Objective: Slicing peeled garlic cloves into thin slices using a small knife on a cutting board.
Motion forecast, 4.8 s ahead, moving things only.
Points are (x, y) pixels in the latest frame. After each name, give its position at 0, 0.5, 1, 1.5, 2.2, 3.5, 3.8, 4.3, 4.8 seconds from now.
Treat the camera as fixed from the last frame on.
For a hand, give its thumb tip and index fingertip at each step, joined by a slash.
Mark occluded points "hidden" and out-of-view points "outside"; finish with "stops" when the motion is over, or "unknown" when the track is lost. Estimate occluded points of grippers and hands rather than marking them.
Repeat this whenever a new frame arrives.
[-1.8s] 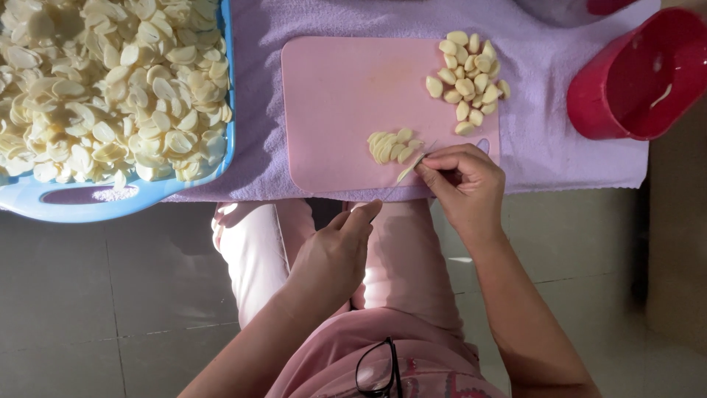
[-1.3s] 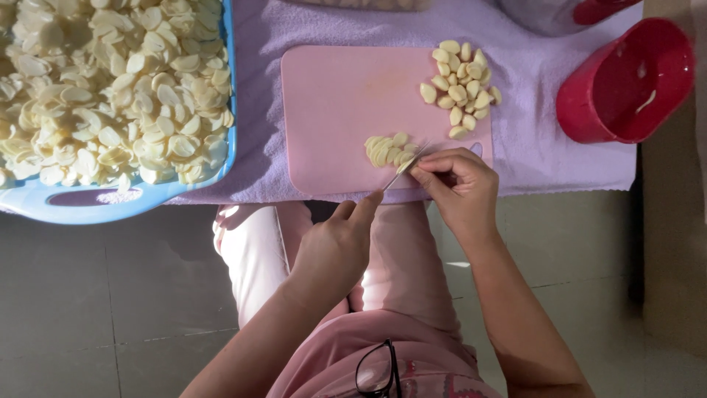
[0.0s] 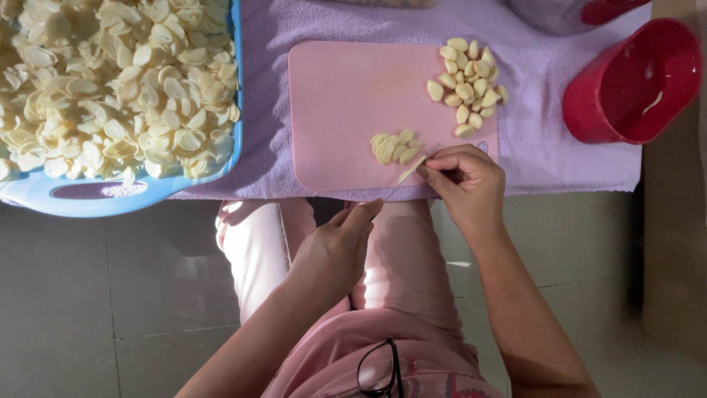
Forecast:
small knife with teal handle: (391, 190) (397, 185) (404, 178) (393, 183) (393, 194) (401, 186) (406, 177) (394, 179) (394, 181)
peeled garlic clove: (419, 164) (418, 164) (419, 160) (416, 162) (419, 166) (419, 162) (415, 169) (444, 155) hidden
left hand: (363, 229)/(377, 211) (372, 220)/(384, 201) (378, 214)/(387, 193) (367, 221)/(377, 199) (369, 230)/(381, 210) (378, 219)/(390, 199) (387, 206)/(396, 189) (373, 207)/(384, 189) (367, 215)/(381, 194)
right hand: (417, 168)/(427, 163) (417, 168)/(426, 163) (414, 168)/(425, 163) (417, 168)/(424, 163) (418, 166)/(425, 163) (417, 167)/(425, 163) (409, 173)/(417, 169) (452, 156)/(464, 146) unknown

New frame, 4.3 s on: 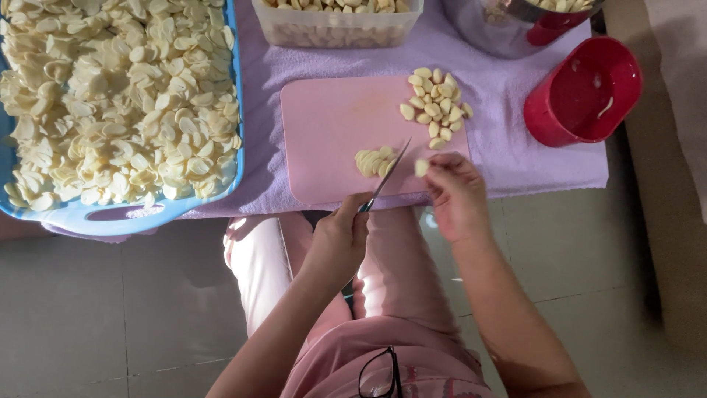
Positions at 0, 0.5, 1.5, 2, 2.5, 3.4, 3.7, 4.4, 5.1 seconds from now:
small knife with teal handle: (378, 190) (377, 191) (384, 196) (381, 198) (384, 204) (387, 200) (392, 190) (387, 193) (388, 201)
peeled garlic clove: (437, 143) (437, 143) (413, 172) (405, 177) stops
left hand: (361, 216)/(370, 200) (356, 224)/(367, 204) (365, 227)/(373, 208) (362, 231)/(371, 212) (365, 237)/(374, 218) (367, 234)/(375, 214) (375, 223)/(383, 203) (368, 228)/(374, 205) (366, 238)/(376, 215)

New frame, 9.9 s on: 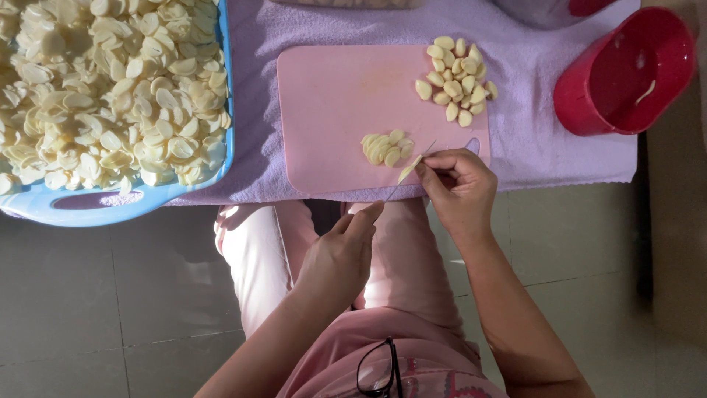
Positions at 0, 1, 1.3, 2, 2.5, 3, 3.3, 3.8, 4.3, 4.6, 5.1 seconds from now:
small knife with teal handle: (392, 192) (398, 183) (392, 186) (391, 194) (393, 192) (396, 188) (403, 178) (393, 191) (389, 198) (390, 198) (395, 192)
left hand: (365, 231)/(377, 209) (375, 219)/(384, 198) (369, 218)/(378, 200) (363, 232)/(377, 212) (367, 229)/(378, 210) (371, 225)/(382, 204) (379, 216)/(387, 194) (369, 228)/(381, 207) (362, 236)/(375, 216) (364, 236)/(375, 215) (371, 229)/(381, 208)

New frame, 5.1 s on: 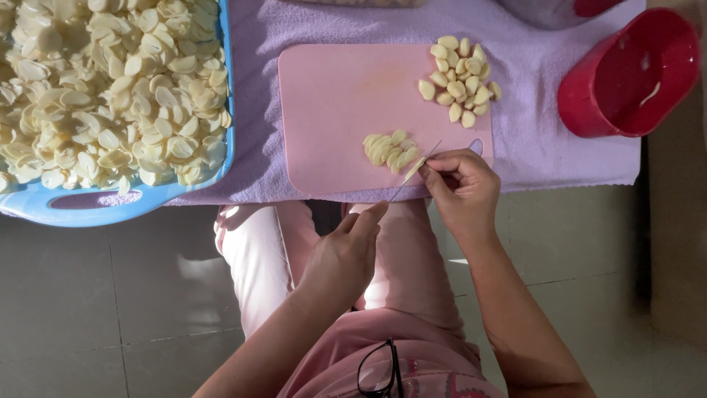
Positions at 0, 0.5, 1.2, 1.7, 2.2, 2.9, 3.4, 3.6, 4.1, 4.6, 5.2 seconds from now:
small knife with teal handle: (397, 192) (405, 181) (391, 191) (390, 172) (375, 181) (363, 192) (371, 195) (375, 200) (391, 207) (381, 190) (360, 194)
peeled garlic clove: (421, 164) (418, 162) (419, 166) (422, 159) (405, 169) (434, 139) (431, 158) (431, 156) (457, 128) hidden hidden
small heap of garlic slices: (391, 150) (391, 150) (391, 150) (391, 150) (391, 150) (391, 150) (391, 150) (391, 150) (391, 150) (388, 152) (381, 163)
left hand: (372, 230)/(382, 209) (381, 218)/(390, 197) (366, 224)/(378, 205) (366, 210)/(376, 185) (353, 224)/(364, 197) (342, 235)/(349, 212) (346, 241)/(357, 213) (354, 239)/(365, 215) (368, 239)/(379, 216) (343, 230)/(365, 202) (344, 212)/(353, 199)
right hand: (423, 166)/(430, 164) (421, 167)/(431, 164) (422, 168)/(427, 164) (429, 167)/(430, 156) (404, 172)/(406, 153) (437, 144)/(441, 126) (449, 58)/(444, 21) (427, 162)/(425, 123) (448, 127)/(453, 109) (385, 105)/(375, 97) (357, 172)/(377, 158)

